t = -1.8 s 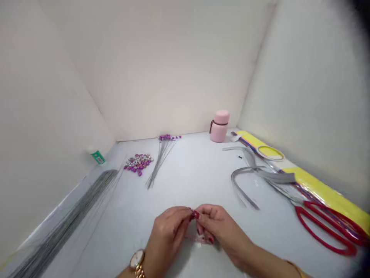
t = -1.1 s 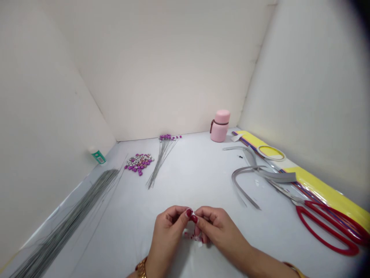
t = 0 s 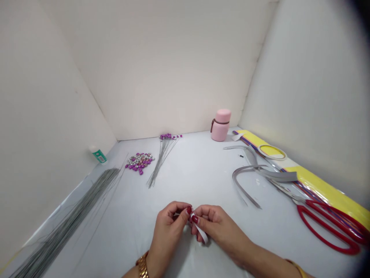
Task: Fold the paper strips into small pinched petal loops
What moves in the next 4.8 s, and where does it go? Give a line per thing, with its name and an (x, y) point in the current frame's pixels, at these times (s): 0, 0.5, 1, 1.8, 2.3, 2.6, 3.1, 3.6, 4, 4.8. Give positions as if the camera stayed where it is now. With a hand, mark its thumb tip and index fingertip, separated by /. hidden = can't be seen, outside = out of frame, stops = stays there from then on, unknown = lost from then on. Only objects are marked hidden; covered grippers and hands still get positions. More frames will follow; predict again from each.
pink patterned paper strip with white back: (201, 230) (200, 230) (199, 227) (191, 226) (196, 227) (198, 226) (198, 221) (200, 227) (203, 234) (198, 232)
right hand: (192, 213)/(192, 225) (193, 212)/(192, 226) (197, 205)/(192, 221) (194, 209)/(193, 223) (194, 209)/(190, 217) (194, 207)/(195, 220) (194, 213)/(194, 218) (194, 212)/(192, 217) (194, 208)/(193, 218) (194, 208)/(192, 217)

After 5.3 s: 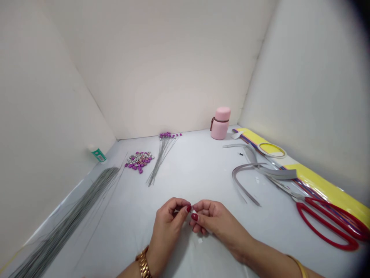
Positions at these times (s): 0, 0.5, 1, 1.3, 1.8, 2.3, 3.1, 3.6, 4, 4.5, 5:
pink patterned paper strip with white back: (194, 214) (201, 224) (195, 219) (196, 220) (195, 217) (196, 217) (193, 213) (193, 207) stops
left hand: (188, 206)/(191, 209) (189, 213)/(197, 216) (190, 205)/(193, 209) (189, 212)/(195, 212) (191, 204)/(194, 213) (191, 214)/(200, 212) (190, 207)/(191, 208) (193, 210)/(195, 211) (190, 210)/(192, 212) (194, 213)/(195, 211) (193, 209)/(194, 208)
right hand: (191, 212)/(191, 214) (195, 204)/(193, 218) (192, 210)/(192, 221) (193, 210)/(194, 222) (192, 210)/(192, 222) (195, 204)/(194, 218) (192, 213)/(191, 218) (193, 211)/(195, 221) (194, 206)/(194, 219) (194, 208)/(194, 215) (194, 209)/(194, 215)

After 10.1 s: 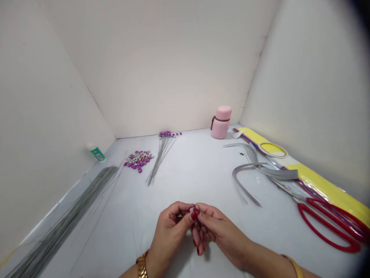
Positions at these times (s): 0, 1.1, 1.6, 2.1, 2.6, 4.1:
left hand: (197, 212)/(198, 214) (192, 209)/(196, 210) (190, 214)/(196, 211) (192, 218)/(197, 220) (190, 211)/(195, 211) (190, 213)/(196, 208)
right hand: (194, 206)/(190, 221) (195, 211)/(188, 212) (197, 213)/(187, 212) (198, 216)/(186, 216) (196, 211)/(186, 209) (196, 209)/(190, 206)

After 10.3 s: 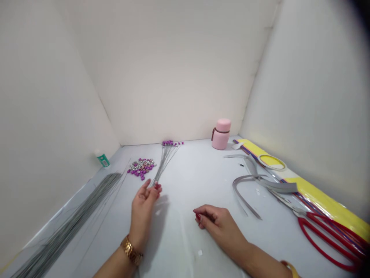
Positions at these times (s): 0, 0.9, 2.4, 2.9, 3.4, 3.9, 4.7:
bunch of curved paper strips: (235, 183) (239, 186) (200, 232) (251, 211) (240, 184) (235, 186) (235, 186)
pink patterned paper strip with white back: hidden hidden (188, 249) (176, 210) (182, 212) (176, 208) (184, 209)
left hand: (157, 188)/(156, 182) (176, 204)/(178, 200) (198, 224)/(193, 234) (181, 205)/(177, 217) (186, 206)/(183, 224) (172, 199)/(171, 204) (179, 214)/(187, 207)
right hand: (201, 216)/(194, 217) (239, 179)/(239, 182) (196, 215)/(196, 224) (234, 177)/(237, 186) (227, 185)/(236, 165) (213, 200)/(209, 208) (206, 205)/(201, 210)

